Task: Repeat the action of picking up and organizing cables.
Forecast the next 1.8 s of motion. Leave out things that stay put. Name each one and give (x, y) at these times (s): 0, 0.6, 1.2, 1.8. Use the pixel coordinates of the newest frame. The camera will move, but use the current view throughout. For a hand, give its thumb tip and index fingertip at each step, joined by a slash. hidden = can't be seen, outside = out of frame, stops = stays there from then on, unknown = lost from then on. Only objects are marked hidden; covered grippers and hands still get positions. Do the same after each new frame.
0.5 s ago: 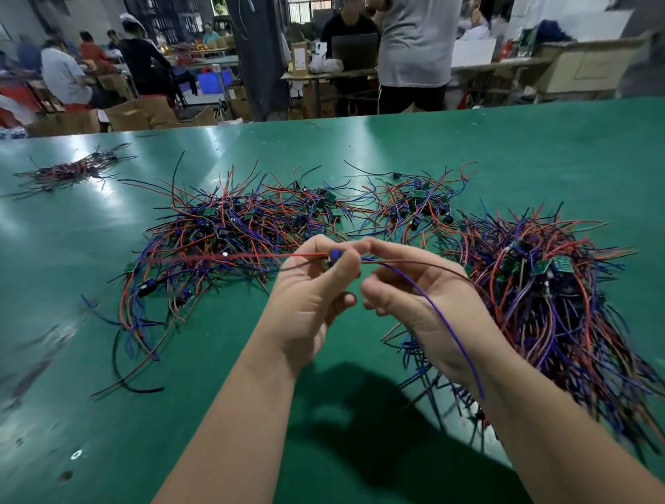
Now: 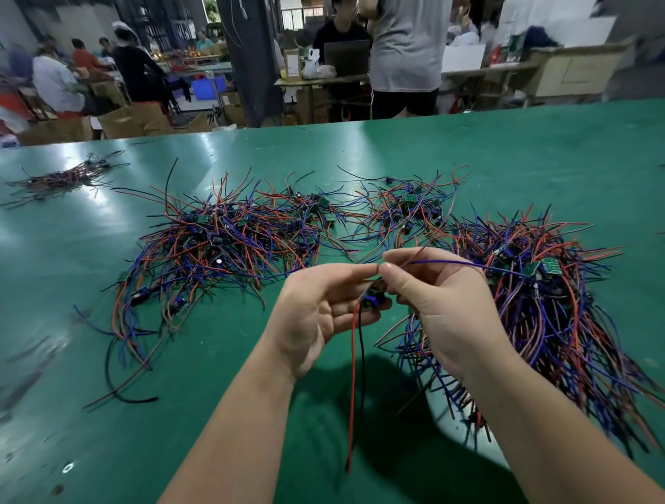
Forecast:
small circuit board with red, black and blue wires: (374, 294) (383, 353) (385, 280) hidden
left hand: (366, 275)/(388, 272) (400, 338)/(404, 338) (373, 270)/(397, 277) (328, 281)/(329, 271)
right hand: (377, 270)/(383, 259) (524, 196)/(516, 198) (368, 288)/(370, 252) (412, 262)/(403, 242)

